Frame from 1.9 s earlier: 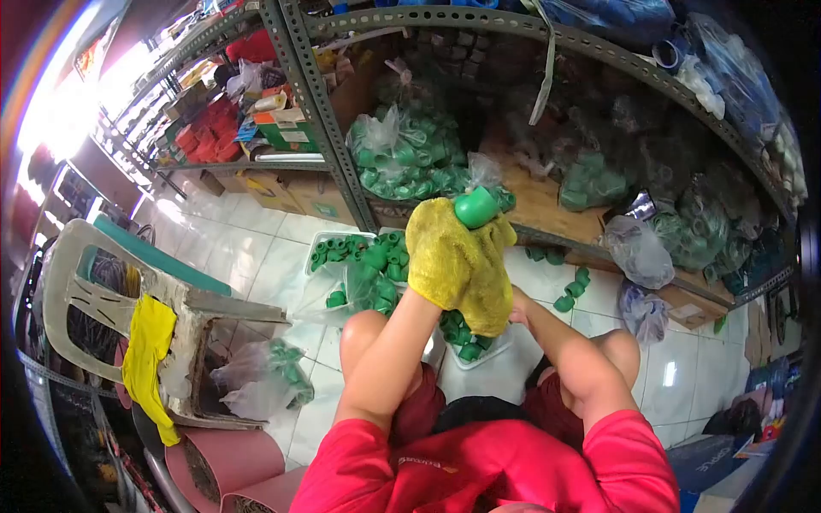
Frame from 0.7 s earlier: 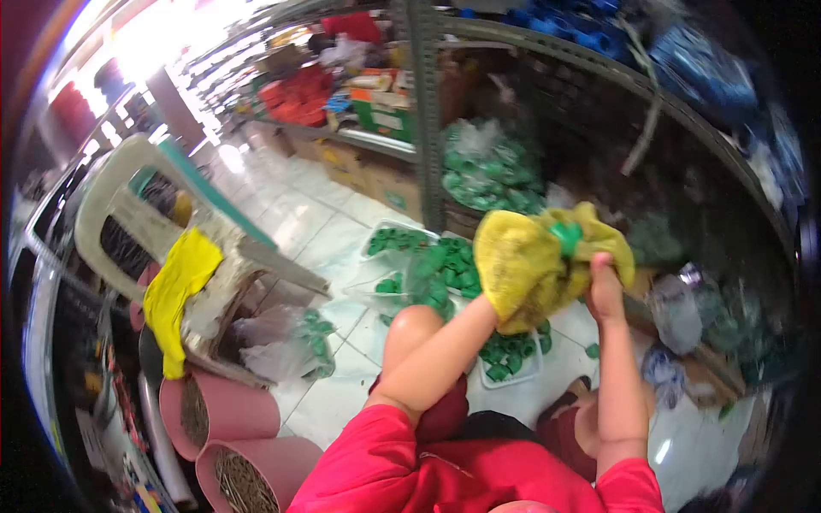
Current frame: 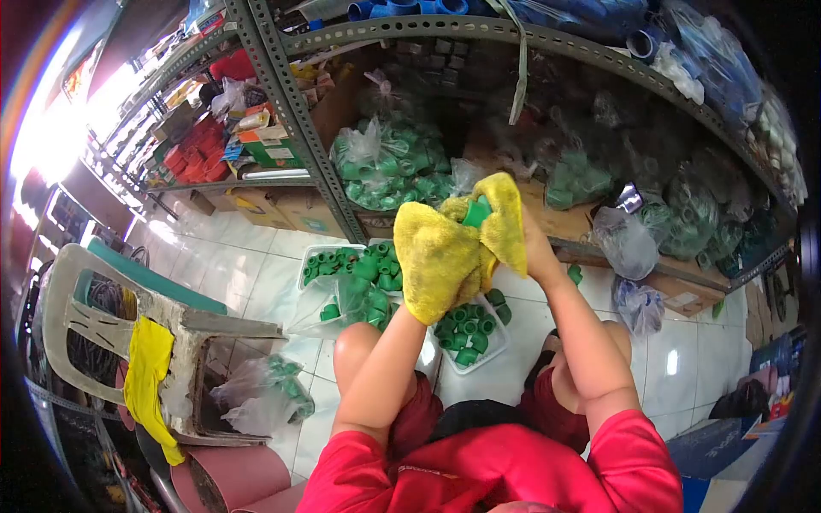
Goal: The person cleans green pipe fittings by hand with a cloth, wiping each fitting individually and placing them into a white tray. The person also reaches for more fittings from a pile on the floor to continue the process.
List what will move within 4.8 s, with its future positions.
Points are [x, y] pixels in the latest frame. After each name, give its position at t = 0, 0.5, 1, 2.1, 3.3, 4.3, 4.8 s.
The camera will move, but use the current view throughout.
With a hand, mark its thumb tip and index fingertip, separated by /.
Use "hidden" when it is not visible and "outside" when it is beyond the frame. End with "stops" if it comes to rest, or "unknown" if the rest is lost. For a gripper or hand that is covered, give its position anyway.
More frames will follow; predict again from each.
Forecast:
yellow cleaning cloth: [452, 250] [454, 265] [454, 266] [472, 265] [468, 271] [452, 259] [447, 270]
green elbow pipe fitting: [477, 213] [481, 225] [484, 226] hidden [487, 227] [474, 223] [467, 221]
left hand: [467, 253]/[465, 230] [477, 264]/[467, 242] [470, 258]/[458, 240] [495, 261]/[491, 232] [498, 274]/[491, 251] [479, 262]/[472, 240] [470, 253]/[462, 234]
right hand: [488, 234]/[493, 195] [493, 224]/[493, 205] [509, 211]/[497, 203] [508, 215]/[492, 215] [502, 220]/[495, 217] [490, 223]/[485, 208] [501, 220]/[507, 208]

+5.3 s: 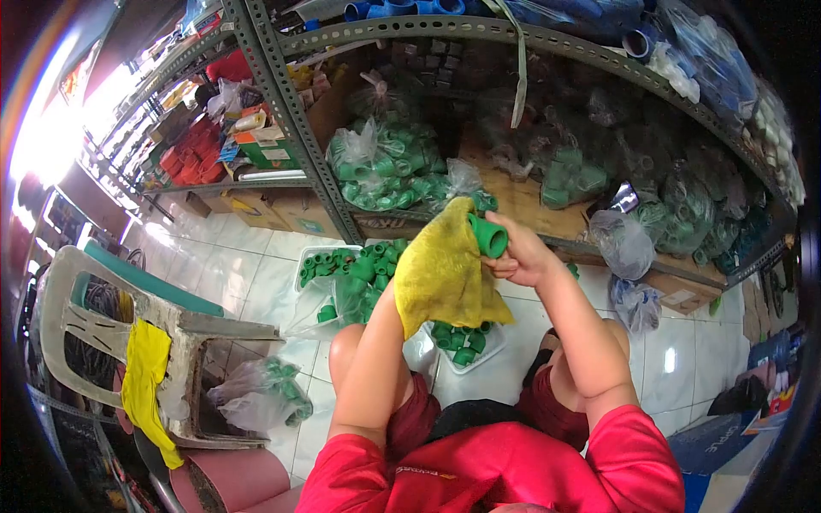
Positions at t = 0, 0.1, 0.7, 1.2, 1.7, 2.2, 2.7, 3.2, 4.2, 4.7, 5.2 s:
yellow cleaning cloth: [444, 272] [449, 271] [452, 266] [442, 273] [410, 259] [435, 261] [433, 264] [460, 263] [453, 270] [445, 278] [457, 264]
green elbow pipe fitting: [489, 236] [490, 238] [488, 240] [454, 227] [423, 206] [452, 211] [460, 229] [470, 215] [476, 238] [467, 243] [495, 215]
left hand: [469, 252]/[478, 240] [478, 270]/[482, 247] [487, 255]/[485, 241] [472, 255]/[457, 226] [413, 238]/[412, 218] [436, 239]/[442, 233] [454, 241]/[447, 223] [463, 233]/[463, 215] [467, 246]/[471, 239] [445, 235]/[456, 237] [476, 242]/[480, 233]
right hand: [491, 215]/[483, 244] [495, 212]/[484, 244] [493, 214]/[482, 242] [490, 257]/[490, 251] [510, 208]/[494, 214] [482, 247]/[474, 226] [462, 263]/[459, 251] [489, 228]/[469, 225] [484, 251]/[481, 227] [472, 263]/[475, 249] [505, 214]/[489, 216]

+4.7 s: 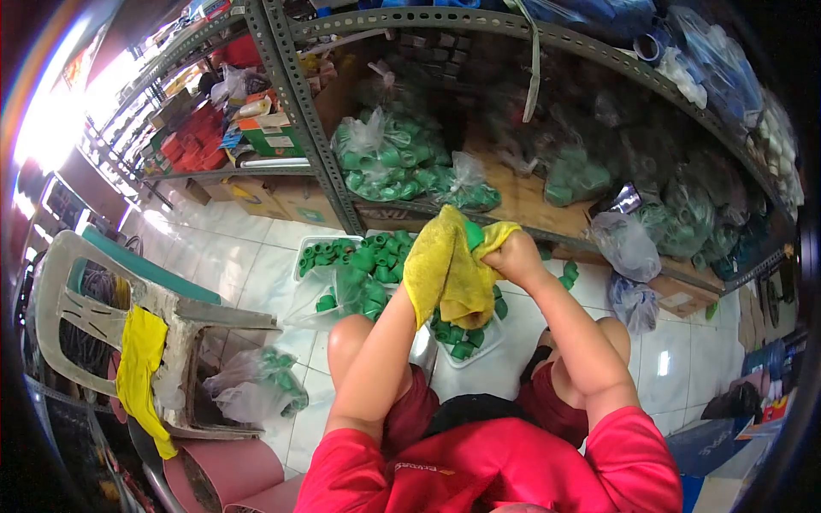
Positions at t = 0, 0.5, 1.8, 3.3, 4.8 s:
yellow cleaning cloth: [450, 269] [463, 256] [467, 287] [477, 266] [487, 251]
green elbow pipe fitting: [473, 235] [502, 208] [453, 263] [459, 233] [462, 253]
left hand: [452, 226]/[462, 229] [483, 234]/[487, 225] [450, 223]/[461, 222] [431, 211]/[451, 217] [459, 224]/[459, 203]
right hand: [478, 255]/[481, 242] [511, 208]/[495, 209] [467, 264]/[469, 255] [467, 257]/[468, 240] [461, 259]/[465, 247]

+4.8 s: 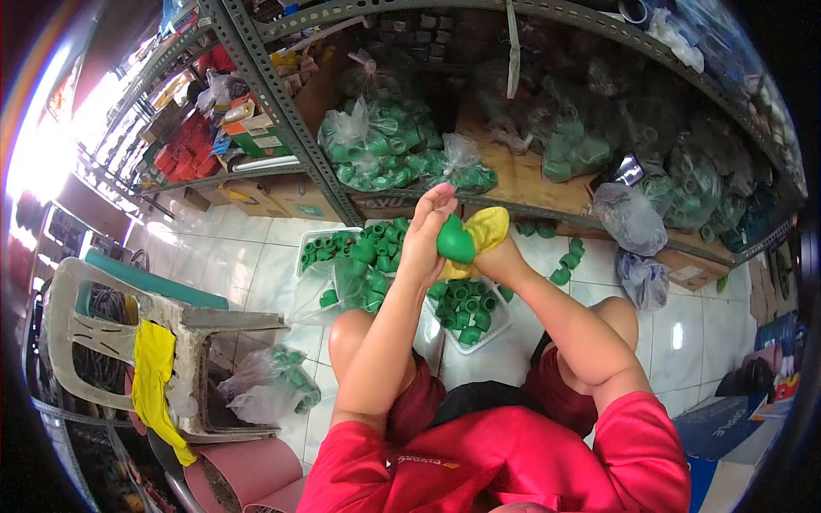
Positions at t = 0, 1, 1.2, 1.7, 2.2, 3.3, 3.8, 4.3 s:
yellow cleaning cloth: [481, 236] [463, 265] [466, 276] [467, 273] [464, 285] [485, 234] [531, 211] [546, 206]
green elbow pipe fitting: [454, 240] [449, 242] [451, 245] [461, 235] [454, 242] [432, 220] [433, 221] hidden
left hand: [447, 211]/[447, 188] [432, 196]/[438, 175] [444, 212]/[445, 197] [457, 206]/[464, 189] [448, 217]/[437, 176] [380, 199]/[435, 196] [402, 198]/[443, 207] [477, 265]/[457, 274]
right hand: [454, 246]/[458, 233] [451, 248]/[450, 239] [461, 244]/[462, 231] [460, 232]/[456, 236] [448, 246]/[443, 245] [494, 216]/[486, 189] [568, 168]/[540, 155] [574, 169]/[555, 164]

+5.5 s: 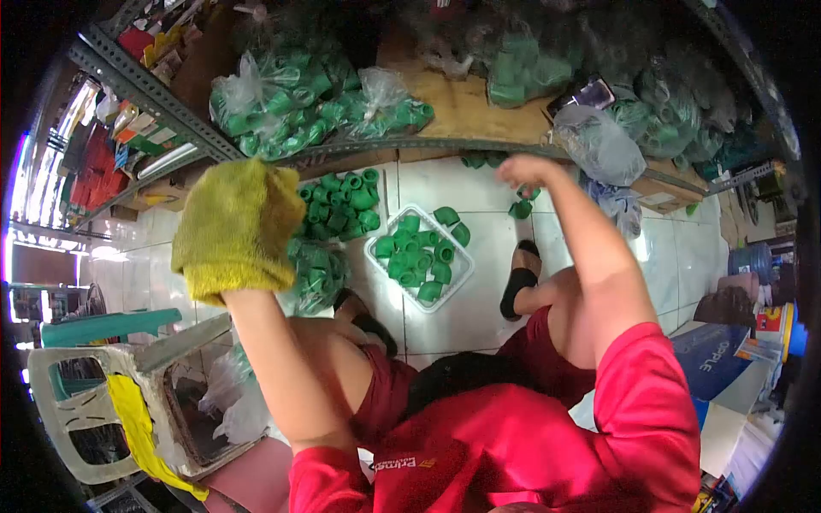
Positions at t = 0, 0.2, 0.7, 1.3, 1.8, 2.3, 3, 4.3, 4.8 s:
yellow cleaning cloth: [237, 228] [265, 205] [302, 149] [309, 158] [294, 175] [264, 220] [269, 227] [360, 289] [416, 281]
green elbow pipe fitting: [520, 210] [514, 206] [339, 135] [345, 148] hidden hidden hidden [366, 278] [391, 306]
green elbow pipe fitting: [534, 176] [534, 176] [534, 176] [534, 176] [523, 190] [489, 203] [492, 210] hidden hidden
green elbow pipe fitting: [473, 160] [473, 160] [476, 181] [479, 203] [455, 219] stops
left hand: [202, 200]/[214, 162] [217, 210]/[227, 171] [264, 199]/[273, 160] [305, 228]/[310, 193] [315, 252]/[316, 221] [297, 311]/[294, 288] [327, 236]/[328, 215] [407, 255]/[380, 228] [424, 299]/[400, 290]
right hand: [500, 178]/[498, 180] [508, 216]/[505, 207] [464, 169]/[473, 155] [475, 195]/[478, 183] [517, 183]/[532, 172] [497, 206]/[501, 195] [492, 212]/[498, 210] [446, 220]/[429, 219] [514, 226]/[489, 225]

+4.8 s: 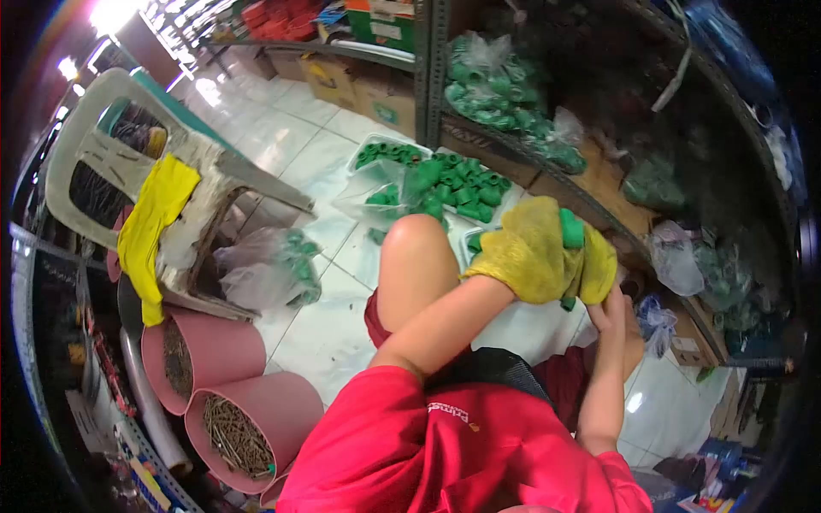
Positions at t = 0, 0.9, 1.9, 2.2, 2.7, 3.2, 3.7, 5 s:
yellow cleaning cloth: [541, 254] [522, 270] [543, 259] [541, 265] [535, 219] [538, 213] [548, 219] [549, 227]
green elbow pipe fitting: [571, 230] hidden hidden hidden hidden hidden hidden [579, 211]
left hand: [575, 248]/[564, 234] [560, 281]/[565, 261] [570, 276]/[581, 247] [574, 286]/[586, 249] [560, 222]/[562, 210] [575, 204]/[580, 196] [577, 187]/[593, 200] [558, 208]/[574, 198]
right hand: [609, 267]/[593, 258] [554, 278]/[555, 266] [559, 259]/[578, 241] [581, 248]/[575, 244] [579, 206]/[568, 199] [564, 194]/[563, 187] [564, 214]/[572, 198] [571, 215]/[574, 201]

